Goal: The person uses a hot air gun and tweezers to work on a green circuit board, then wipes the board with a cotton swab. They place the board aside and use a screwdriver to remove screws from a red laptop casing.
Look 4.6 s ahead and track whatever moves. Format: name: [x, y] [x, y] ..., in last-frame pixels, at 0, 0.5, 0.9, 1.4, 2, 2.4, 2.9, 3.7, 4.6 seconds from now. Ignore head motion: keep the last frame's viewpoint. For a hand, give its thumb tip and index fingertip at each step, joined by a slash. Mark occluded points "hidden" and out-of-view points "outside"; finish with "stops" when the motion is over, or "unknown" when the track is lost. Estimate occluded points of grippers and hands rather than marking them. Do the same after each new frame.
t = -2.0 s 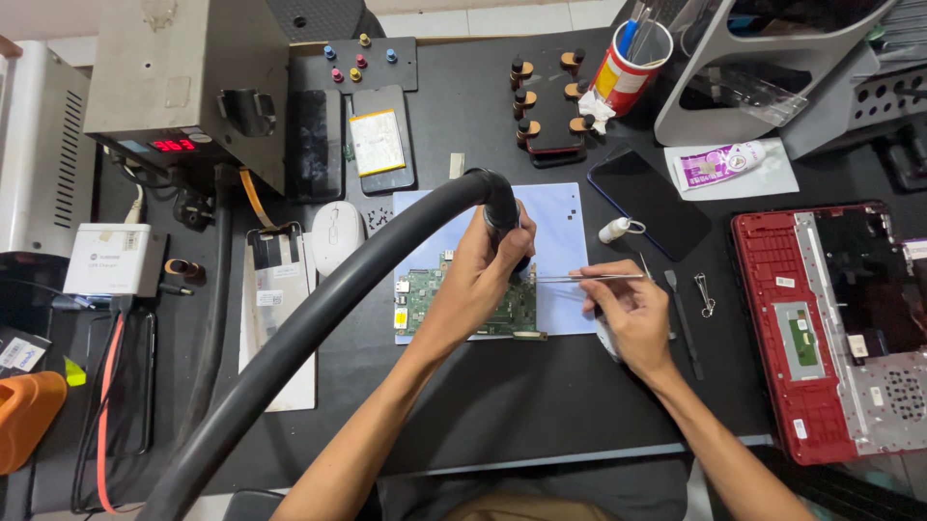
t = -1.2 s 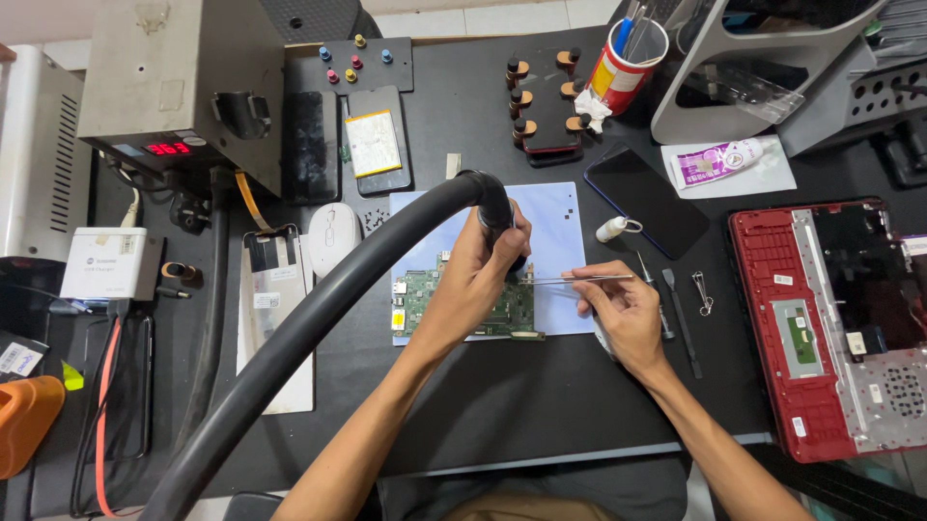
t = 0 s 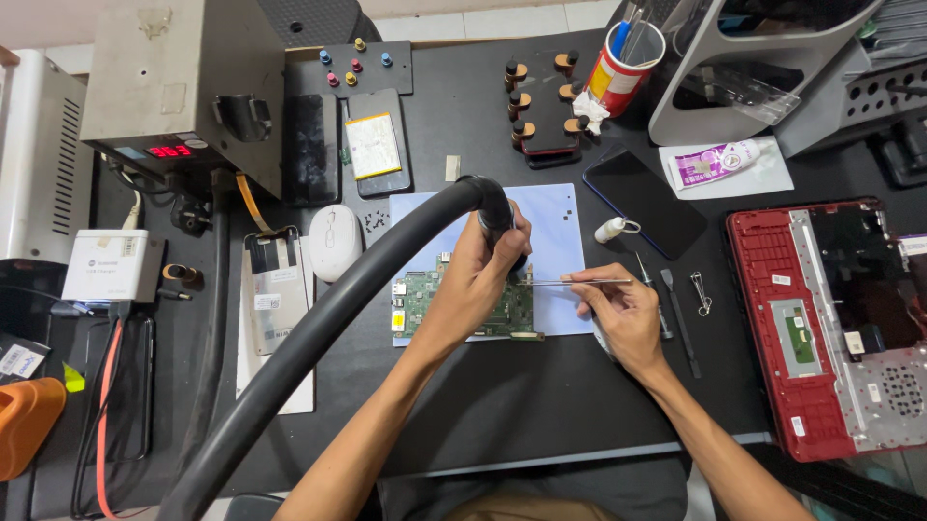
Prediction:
black hot air gun with hose: [497, 220] [498, 217] [494, 214] [497, 217] [496, 216] [486, 211] [428, 202] [423, 199] [442, 196]
metal tweezers: [581, 282] [581, 282] [580, 282] [580, 281] [581, 282] [584, 280] [672, 193] [633, 189] [603, 289]
left hand: [520, 234]/[525, 227] [521, 233]/[524, 227] [519, 231]/[520, 226] [520, 232]/[523, 226] [521, 231]/[523, 227] [511, 226]/[514, 222] [408, 185]/[437, 178] [412, 193]/[439, 186] [459, 195]/[465, 182]
right hand: [578, 289]/[576, 279] [578, 289]/[576, 279] [579, 289]/[576, 279] [578, 288]/[576, 278] [578, 289]/[576, 279] [581, 288]/[580, 279] [671, 200]/[675, 189] [633, 196]/[631, 184] [610, 310]/[620, 297]

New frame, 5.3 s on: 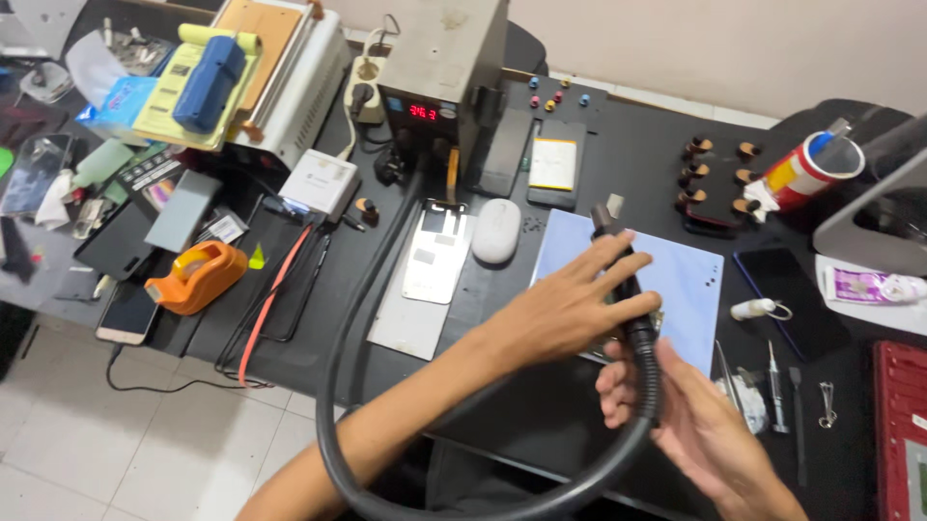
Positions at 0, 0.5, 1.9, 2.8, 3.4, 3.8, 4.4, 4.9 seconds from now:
black hot air gun with hose: [626, 287] [547, 269] [502, 98] [501, 115] stops
left hand: [612, 328]/[652, 300] [530, 318]/[584, 274] [318, 327]/[312, 298] [423, 300]/[414, 269] [623, 354]/[632, 313] [630, 370]/[641, 328] [627, 373]/[641, 329] [621, 367]/[637, 328]
right hand: [667, 347]/[607, 356] [559, 336]/[529, 342] [473, 174]/[471, 170] [510, 280]/[520, 245] [688, 426]/[702, 432] [685, 431]/[699, 439] [816, 227]/[805, 201] [831, 234]/[814, 201]

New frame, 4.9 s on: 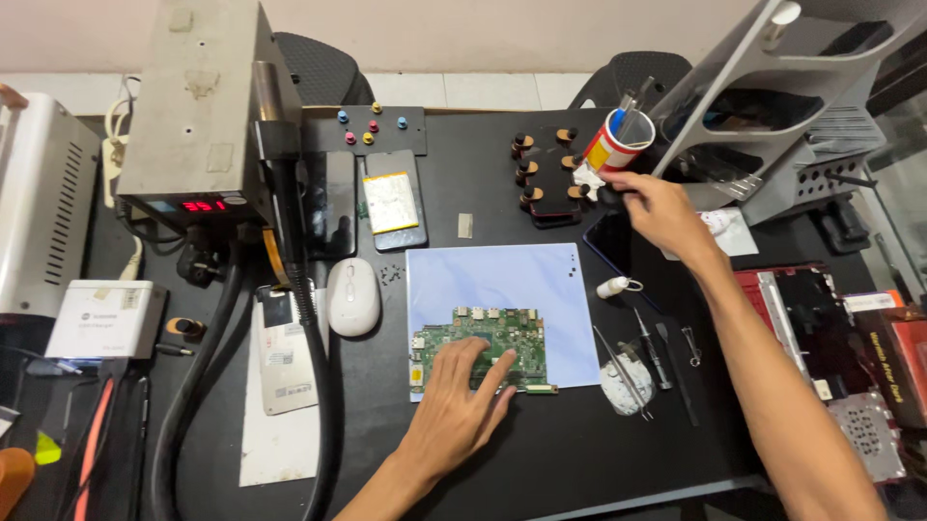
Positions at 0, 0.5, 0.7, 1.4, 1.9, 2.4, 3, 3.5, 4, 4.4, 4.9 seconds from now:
white cotton wad: [587, 177] [587, 184] [610, 192] [518, 376] [552, 407] [538, 326] [529, 330] [529, 329] [538, 323] [527, 329] [527, 331]
left hand: [509, 393]/[509, 352] [509, 394]/[512, 354] [511, 395]/[514, 356] [527, 422]/[531, 380] [536, 425]/[537, 393] [502, 388]/[443, 316] [497, 390]/[437, 316] [498, 389]/[439, 316] stops
right hand: [628, 194]/[607, 169] [617, 205]/[600, 184] [639, 213]/[634, 192] [543, 396]/[531, 391] [562, 415]/[561, 400] [546, 331]/[547, 316] [539, 340]/[530, 328] [538, 336]/[531, 330] [547, 325]/[545, 318] [533, 338]/[535, 331] [533, 337]/[532, 335]

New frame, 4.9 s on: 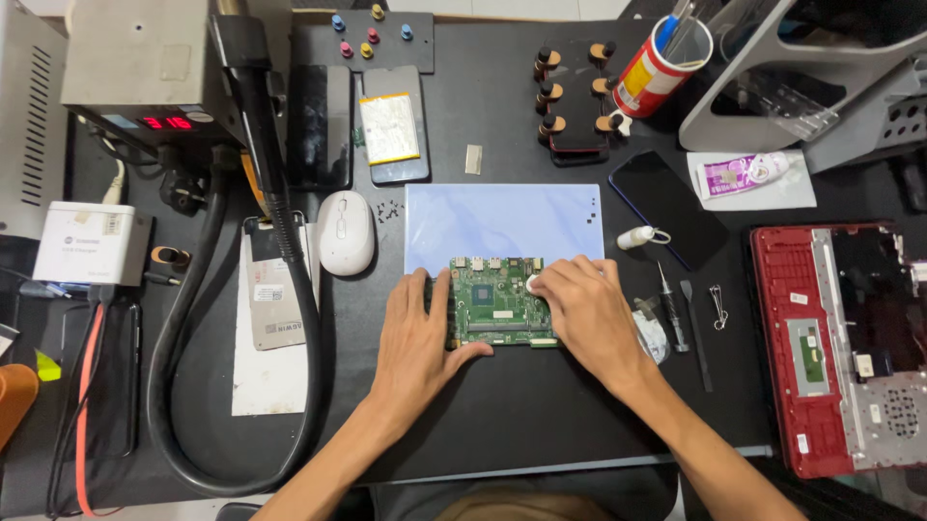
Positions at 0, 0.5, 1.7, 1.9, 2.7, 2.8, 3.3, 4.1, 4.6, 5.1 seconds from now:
white cotton wad: [533, 284] [517, 284] [523, 280] [523, 283] [515, 287] [514, 286] [520, 273] [519, 270] [518, 276] [517, 282]
right hand: [539, 291]/[538, 289] [524, 298]/[519, 286] [553, 301]/[526, 284] [555, 300]/[528, 285] [516, 292]/[520, 283] [517, 291]/[522, 284] [530, 274]/[532, 271] [525, 271]/[524, 265] [519, 297]/[510, 286] [522, 292]/[525, 285]

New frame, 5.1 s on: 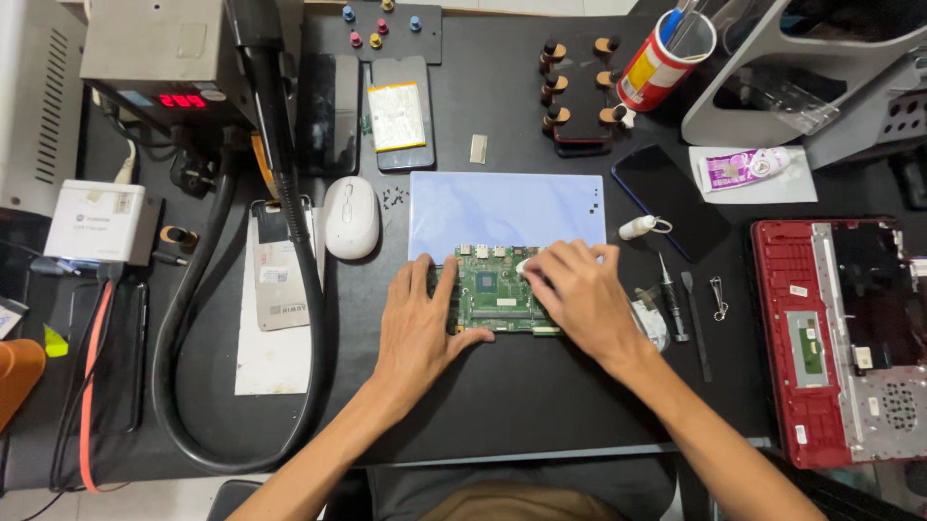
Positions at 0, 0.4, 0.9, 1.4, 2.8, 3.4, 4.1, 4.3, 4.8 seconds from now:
white cotton wad: [523, 268] [524, 266] [531, 265] [539, 264] [541, 266] [542, 261] [534, 263] [525, 265] [523, 267]
right hand: [528, 277]/[531, 270] [541, 285]/[528, 272] [541, 283]/[526, 274] [547, 273]/[547, 267] [546, 283]/[547, 270] [545, 275]/[547, 268] [544, 275]/[543, 267] [529, 276]/[530, 267] [538, 285]/[532, 274]

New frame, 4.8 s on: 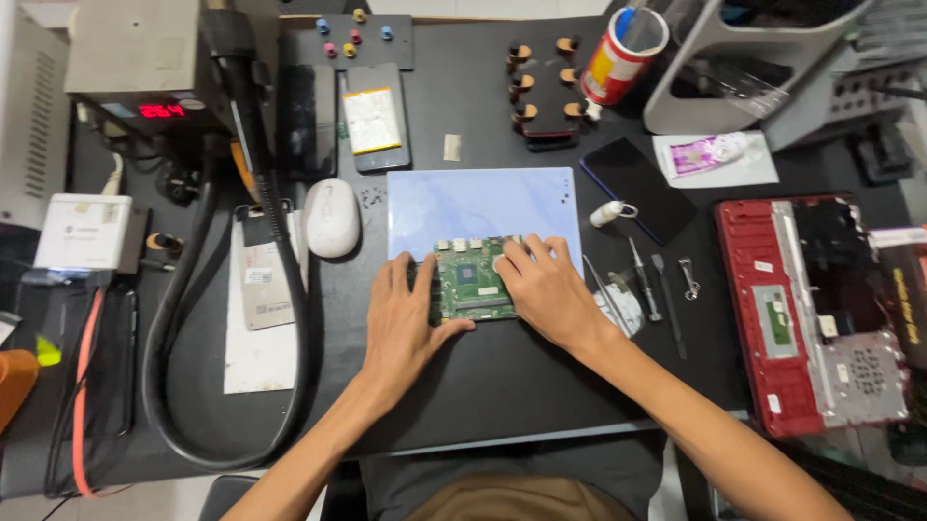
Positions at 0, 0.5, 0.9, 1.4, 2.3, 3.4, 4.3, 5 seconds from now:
green circuit board: [468, 281] [472, 282] [472, 281] [469, 282] [545, 334] [611, 380] [574, 343] [601, 303]
white cotton wad: [498, 263] [553, 274] [580, 292] [577, 293] [577, 293] [577, 293] hidden hidden
left hand: [471, 326]/[428, 255] [468, 328]/[428, 257] [471, 327]/[429, 257] [470, 330]/[428, 259] [525, 377]/[523, 300] [533, 327]/[541, 320] [498, 313]/[504, 302] [544, 286]/[545, 273]
right hand: [513, 280]/[507, 269] [557, 283]/[558, 278] [598, 316]/[592, 295] [561, 348]/[567, 324] [544, 386]/[542, 309] [685, 469]/[791, 412] [617, 439]/[721, 327] [651, 389]/[680, 288]

